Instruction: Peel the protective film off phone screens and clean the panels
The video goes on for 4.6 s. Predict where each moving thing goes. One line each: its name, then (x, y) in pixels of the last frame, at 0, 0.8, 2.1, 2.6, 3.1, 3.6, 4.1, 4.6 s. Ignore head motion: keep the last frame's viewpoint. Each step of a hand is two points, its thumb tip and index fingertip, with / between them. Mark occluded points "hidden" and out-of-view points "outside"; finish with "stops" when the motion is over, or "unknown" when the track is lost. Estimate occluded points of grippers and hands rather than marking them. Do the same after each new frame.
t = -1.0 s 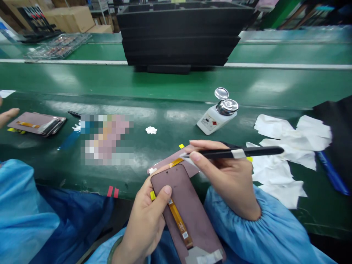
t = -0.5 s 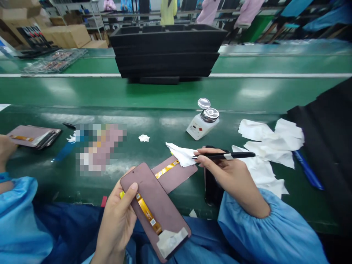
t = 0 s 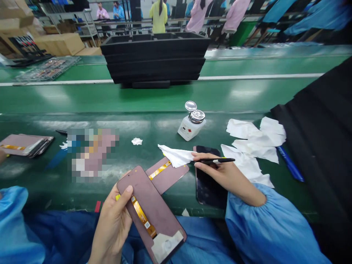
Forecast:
phone screen with pink backing and clear film: (151, 214) (164, 222) (177, 217) (176, 222) (181, 227) (183, 228) (176, 227) (173, 225)
black tweezers with white tape band: (213, 161) (222, 177) (229, 101) (282, 126) (272, 157) (227, 174) (195, 169) (189, 170)
white cleaning cloth: (176, 155) (176, 160) (208, 116) (233, 132) (239, 161) (188, 190) (168, 184) (162, 183)
left hand: (137, 185)/(131, 171) (150, 193)/(143, 168) (166, 190)/(160, 171) (163, 191)/(157, 173) (167, 193)/(161, 173) (171, 194)/(168, 177) (166, 191)/(163, 175) (162, 190)/(159, 175)
right hand: (196, 164)/(192, 159) (195, 169)/(188, 167) (204, 109)/(204, 104) (233, 130)/(234, 124) (247, 155)/(247, 155) (189, 180)/(186, 179) (166, 175)/(160, 178) (163, 176)/(156, 178)

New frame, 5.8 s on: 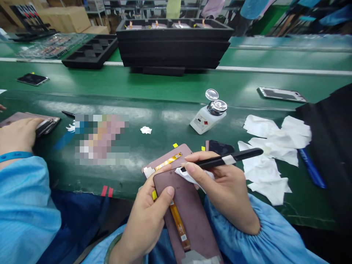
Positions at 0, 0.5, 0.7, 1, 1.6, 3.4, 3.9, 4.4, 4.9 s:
phone screen with pink backing and clear film: (186, 219) (186, 216) (178, 205) (174, 195) (163, 215) (159, 195) (157, 195) (155, 196) (162, 199)
black tweezers with white tape band: (223, 161) (261, 143) (252, 154) (218, 223) (187, 181) hidden hidden hidden (282, 186)
white cleaning cloth: (189, 176) (220, 158) (217, 165) stops
left hand: (175, 183)/(173, 167) (172, 181)/(168, 166) (156, 171)/(147, 158) (145, 170)/(132, 156) (156, 191)/(140, 162) unknown
right hand: (187, 164)/(185, 165) (221, 145)/(213, 147) (226, 157)/(214, 155) (191, 201)/(180, 198) (172, 178)/(168, 168) (158, 230)/(145, 227) unknown

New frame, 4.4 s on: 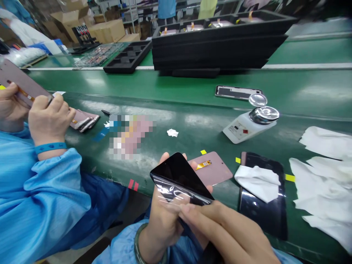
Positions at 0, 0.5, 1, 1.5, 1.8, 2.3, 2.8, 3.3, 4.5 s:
phone screen with pink backing and clear film: (184, 197) (188, 202) (193, 198) (226, 229) (245, 241) (222, 224) (229, 227) (235, 230) (222, 213)
black tweezers with white tape band: hidden outside (330, 206) outside hidden (314, 208) hidden outside outside
white cleaning cloth: (259, 182) (259, 182) (267, 176) (277, 220) (283, 202) (248, 184) (277, 179) (312, 193) (339, 196)
left hand: (189, 193)/(162, 154) (183, 178)/(164, 154) (181, 169)/(179, 152) (210, 198)/(213, 161) (247, 236)/(270, 206) (211, 214)/(228, 181) unknown
right hand: (197, 226)/(185, 215) (319, 197)/(268, 185) (280, 192)/(270, 189) (322, 251)/(282, 239) (300, 229)/(304, 227) (285, 213)/(274, 203) (297, 227)/(291, 229) (313, 160)/(323, 156) (351, 184)/(347, 182)

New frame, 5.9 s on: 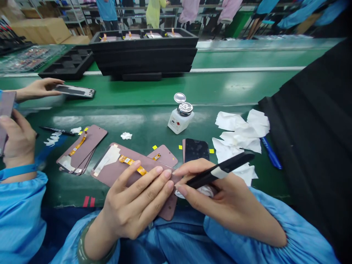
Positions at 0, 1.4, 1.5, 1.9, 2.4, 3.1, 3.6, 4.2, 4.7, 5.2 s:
phone screen with pink backing and clear film: (137, 180) (135, 185) (89, 180) (143, 204) (145, 209) (142, 209) (145, 208) (147, 212) (146, 202) (116, 185)
black tweezers with white tape band: (216, 173) (253, 156) (247, 146) (178, 191) (183, 200) (178, 190) (179, 189) (178, 188) (168, 175) (147, 201)
white cleaning cloth: (195, 191) (213, 175) (214, 159) (207, 157) stops
left hand: (153, 201)/(169, 187) (142, 195)/(158, 188) (107, 179)/(105, 164) (129, 184)/(118, 156) (131, 198)/(122, 166) (131, 197)/(122, 166) (132, 195)/(125, 165) (132, 194)/(125, 164) (146, 206)/(130, 168) (110, 179)/(141, 183)
right hand: (179, 187)/(173, 178) (206, 167)/(204, 157) (212, 152)/(211, 151) (163, 189)/(155, 177) (159, 198)/(155, 185) (153, 196)/(153, 183) (154, 194)/(154, 183) (154, 193)/(153, 181) (151, 176)/(151, 163) (107, 239)/(100, 246)

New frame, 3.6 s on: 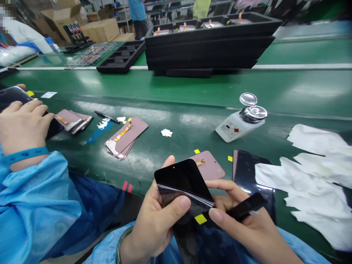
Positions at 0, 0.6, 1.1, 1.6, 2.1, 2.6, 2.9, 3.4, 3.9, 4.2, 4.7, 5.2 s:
phone screen with pink backing and clear film: (195, 214) (198, 219) (194, 207) (162, 178) (178, 179) (188, 199) (190, 209) (188, 201) (183, 192) (188, 198) (183, 198) (166, 160)
black tweezers with white tape band: (245, 208) (241, 206) (226, 186) (202, 208) (168, 238) (225, 208) (241, 196) (234, 175) (238, 173) (199, 157) outside (258, 212)
left hand: (186, 195)/(171, 160) (187, 195)/(170, 159) (195, 211)/(174, 164) (159, 171)/(186, 184) unknown
right hand: (208, 203)/(200, 188) (206, 201)/(199, 185) (202, 181)/(201, 166) (155, 229)/(146, 233) (183, 204)/(167, 195) (202, 200)/(199, 204) (213, 199)/(212, 205) (222, 171)/(225, 191) (212, 173)/(208, 181) (179, 164)/(179, 171) (209, 243)/(193, 226) (229, 192)/(222, 190)

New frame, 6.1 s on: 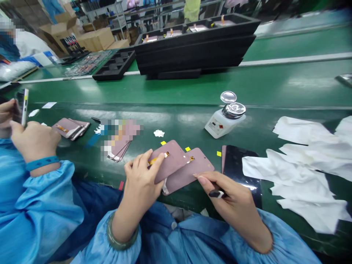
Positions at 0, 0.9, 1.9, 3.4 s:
phone screen with pink backing and clear film: (164, 163) (183, 167) (189, 180) (175, 212)
phone screen with pink backing and orange flex cable: (188, 170) (189, 163) (193, 175) (174, 211)
black tweezers with white tape band: (217, 194) (236, 175) (225, 194) (222, 240)
left hand: (156, 175)/(162, 155) (189, 180)/(172, 154) (199, 190)/(168, 153) (175, 204)/(173, 165)
right hand: (202, 181)/(197, 181) (223, 169)/(218, 173) (203, 174)/(196, 173) (207, 213)/(188, 209)

